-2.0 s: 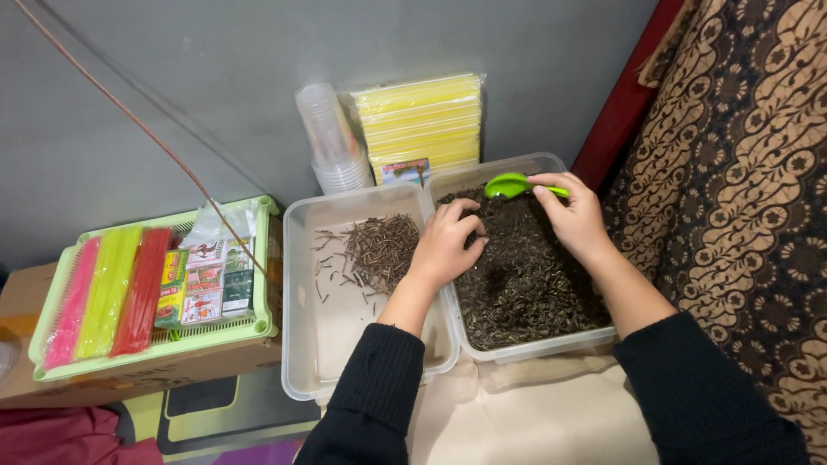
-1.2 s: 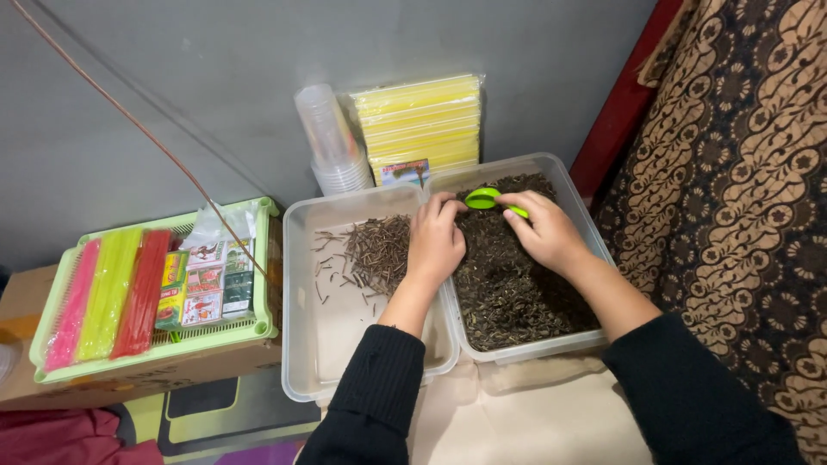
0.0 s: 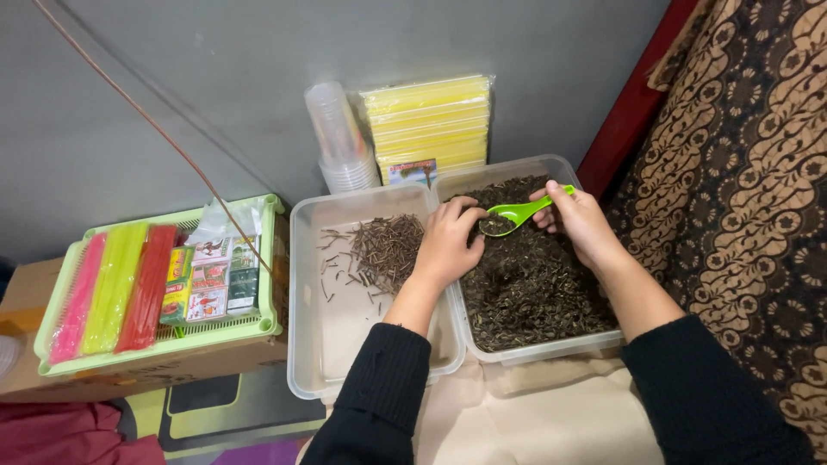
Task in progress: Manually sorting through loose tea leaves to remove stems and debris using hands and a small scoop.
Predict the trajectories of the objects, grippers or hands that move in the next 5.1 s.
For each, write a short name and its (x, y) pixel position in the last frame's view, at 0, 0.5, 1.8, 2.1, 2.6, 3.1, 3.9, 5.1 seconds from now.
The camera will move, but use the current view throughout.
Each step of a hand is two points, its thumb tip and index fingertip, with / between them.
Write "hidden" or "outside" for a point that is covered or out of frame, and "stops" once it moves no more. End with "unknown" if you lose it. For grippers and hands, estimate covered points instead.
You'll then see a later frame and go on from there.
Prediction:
left hand: (478, 237)/(485, 218) (487, 242)/(489, 224) (487, 251)/(491, 228) (486, 247)/(491, 229) (489, 250)/(498, 228) (490, 252)/(493, 231) (488, 249)/(488, 224) (482, 243)/(486, 237)
right hand: (549, 182)/(533, 195) (544, 184)/(529, 196) (548, 182)/(531, 196) (549, 183)/(531, 195) (538, 188)/(523, 201) stops

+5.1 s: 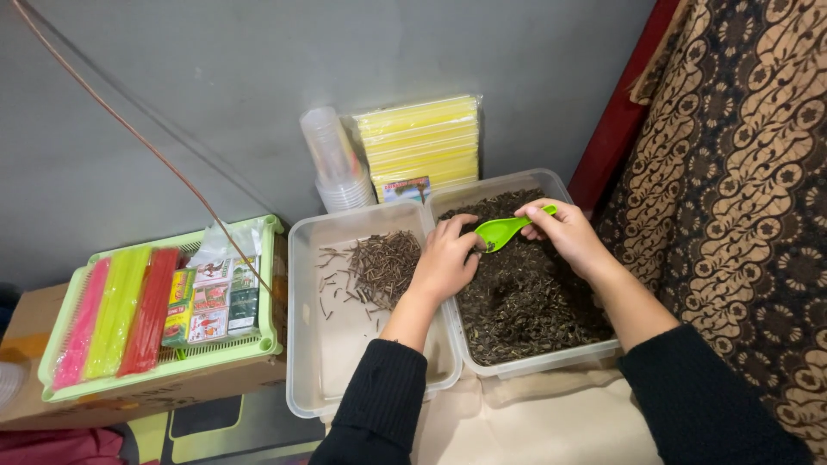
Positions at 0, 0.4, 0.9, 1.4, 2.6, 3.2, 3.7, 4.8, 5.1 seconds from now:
green plastic scoop: (507, 229) (509, 216) (514, 223) (515, 212) (487, 237) (494, 223) stops
left hand: (476, 257)/(480, 250) (478, 253)/(479, 250) (466, 249)/(473, 244) (469, 251)/(456, 256) (454, 258)/(456, 258) (457, 242)/(458, 242) (459, 244)/(463, 236) (460, 236)/(464, 230) (460, 235)/(463, 231)
right hand: (528, 207)/(517, 213) (529, 212)/(522, 202) (532, 211)/(524, 209) (527, 216)/(521, 206) (505, 226)/(496, 223) (514, 217)/(505, 209) (510, 223)/(501, 213) (527, 203)/(516, 205) (528, 202)/(517, 203)

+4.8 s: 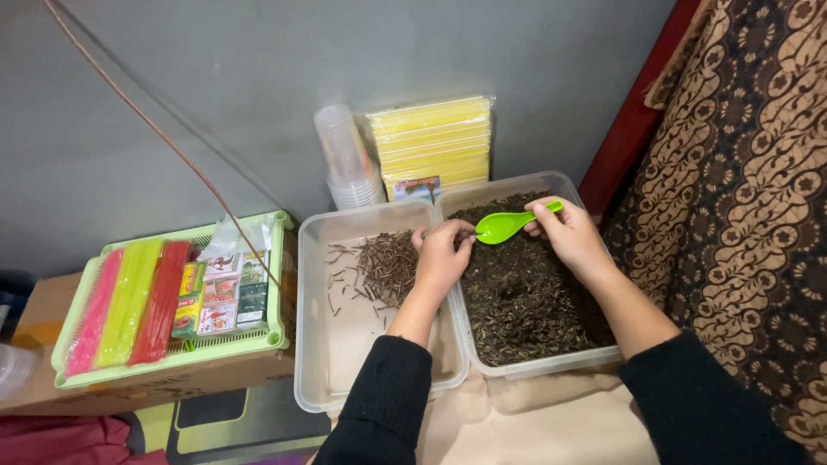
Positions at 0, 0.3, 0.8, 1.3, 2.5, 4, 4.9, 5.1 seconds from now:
green plastic scoop: (508, 223) (507, 222) (501, 209) (467, 239) (506, 240) (515, 231) (514, 226) (514, 223)
left hand: (469, 236)/(474, 230) (470, 235)/(472, 232) (402, 225)/(397, 222) (413, 221)/(408, 215) (468, 246)/(476, 236) (484, 256)/(485, 227) (493, 244)/(492, 238) (495, 237)/(492, 234)
right hand: (537, 205)/(527, 206) (539, 204)/(528, 205) (521, 217)/(511, 203) (494, 260)/(470, 251) (537, 222)/(524, 223) (547, 210)/(538, 210) (538, 212)/(532, 213) (540, 211)/(534, 211)

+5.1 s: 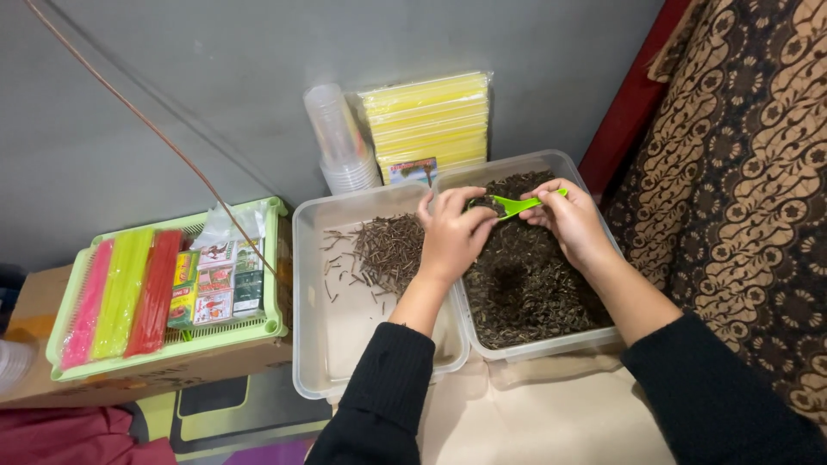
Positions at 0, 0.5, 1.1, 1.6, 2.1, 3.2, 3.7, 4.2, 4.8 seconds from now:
green plastic scoop: (514, 205) (518, 179) (493, 207) (506, 208) (512, 207) (496, 207) (522, 251) (502, 203) (534, 237)
left hand: (495, 220)/(492, 217) (388, 204)/(374, 196) (421, 201)/(412, 190) (470, 225)/(472, 220) (478, 228)/(483, 223) (451, 204)/(445, 190) (450, 214)/(457, 191) (443, 210)/(442, 190) (481, 222)/(489, 212)
right hand: (541, 192)/(535, 193) (528, 201)/(516, 191) (512, 212)/(500, 207) (537, 194)/(528, 192) (546, 189)/(536, 188) (518, 200)/(507, 195) (534, 213)/(525, 216) (527, 193)/(521, 188) (546, 190)/(538, 201)

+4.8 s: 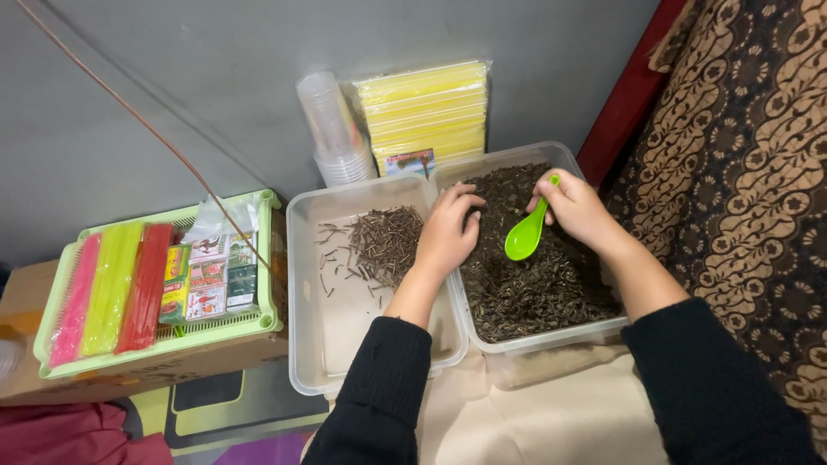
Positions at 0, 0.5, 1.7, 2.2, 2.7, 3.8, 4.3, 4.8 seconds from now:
green plastic scoop: (529, 230) (539, 173) (560, 188) (550, 200) (542, 210) (523, 211) (522, 211) (546, 166)
left hand: (476, 215)/(483, 205) (480, 228)/(489, 207) (486, 231)/(499, 207) (494, 240)/(500, 217) (498, 242)/(497, 231) (500, 237)/(497, 228) (498, 237)/(495, 234) (492, 237)/(492, 230)
right hand: (542, 183)/(534, 194) (558, 168)/(550, 165) (589, 153)/(581, 157) (556, 173)/(552, 174) (566, 171)/(558, 178) (548, 170)/(539, 178) (544, 173)/(535, 182) (555, 177)/(547, 170)

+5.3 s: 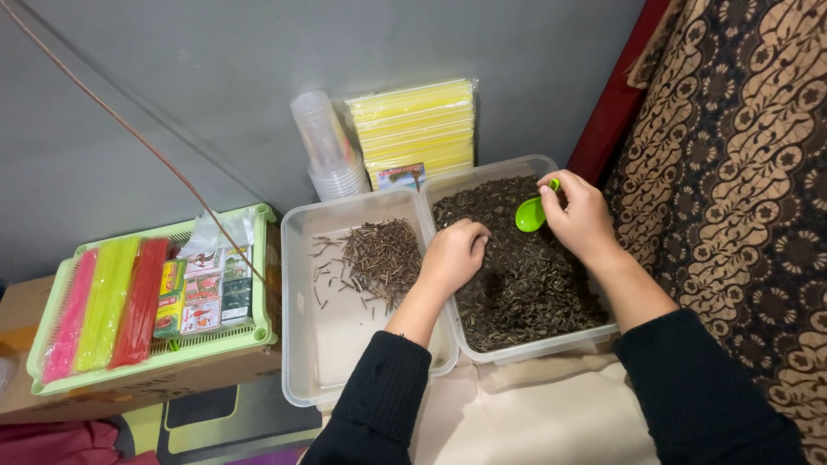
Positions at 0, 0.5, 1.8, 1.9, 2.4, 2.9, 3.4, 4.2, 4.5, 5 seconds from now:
green plastic scoop: (532, 212) (531, 216) (502, 198) (497, 212) (496, 222) (498, 220) (503, 208) (515, 212) (506, 221) (504, 207)
left hand: (483, 241)/(487, 239) (472, 224)/(472, 219) (459, 237)/(467, 220) (462, 238)/(468, 223) (466, 246)/(465, 242) (467, 248)/(466, 236) (463, 221)/(463, 221) (434, 207)/(437, 199) (461, 221)/(467, 210) (470, 230)/(475, 222)
right hand: (547, 187)/(540, 185) (541, 192)/(543, 191) (517, 202)/(507, 197) (514, 200)/(506, 199) (515, 200)/(509, 200) (524, 193)/(517, 194) (527, 191)/(520, 189) (535, 194)/(525, 187) (520, 202)/(510, 198) (522, 200)/(510, 194)

